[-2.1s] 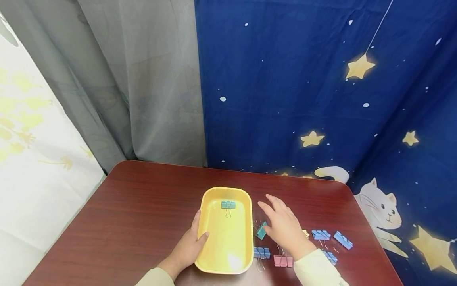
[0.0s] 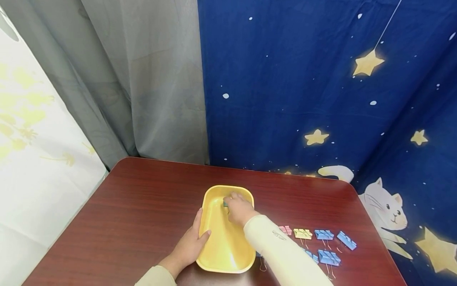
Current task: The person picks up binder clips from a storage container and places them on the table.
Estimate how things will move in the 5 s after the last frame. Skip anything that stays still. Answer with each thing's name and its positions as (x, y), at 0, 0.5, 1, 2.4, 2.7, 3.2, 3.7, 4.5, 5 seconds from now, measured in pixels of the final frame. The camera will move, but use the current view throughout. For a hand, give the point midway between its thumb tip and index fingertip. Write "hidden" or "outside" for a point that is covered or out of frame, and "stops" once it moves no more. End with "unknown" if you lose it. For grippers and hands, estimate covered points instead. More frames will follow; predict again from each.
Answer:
teal binder clip: (226, 204) hidden hidden hidden hidden (227, 209) (228, 206) (231, 203) (236, 205)

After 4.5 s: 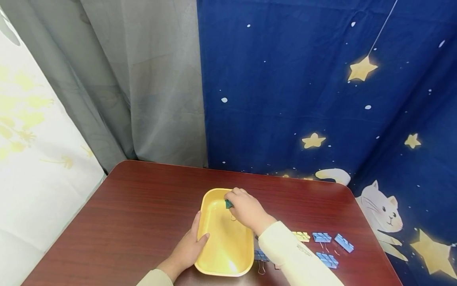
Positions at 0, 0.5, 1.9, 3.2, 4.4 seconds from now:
teal binder clip: (229, 205) (235, 206) (267, 221) (297, 231) (338, 248)
right hand: (223, 206) (228, 208) (260, 222) (291, 233) (331, 251)

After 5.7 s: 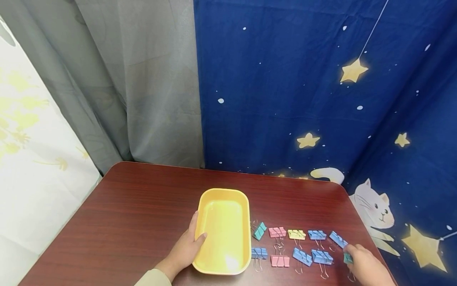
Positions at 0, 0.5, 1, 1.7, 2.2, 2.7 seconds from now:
teal binder clip: (348, 259) (346, 261) (342, 260) (338, 260) stops

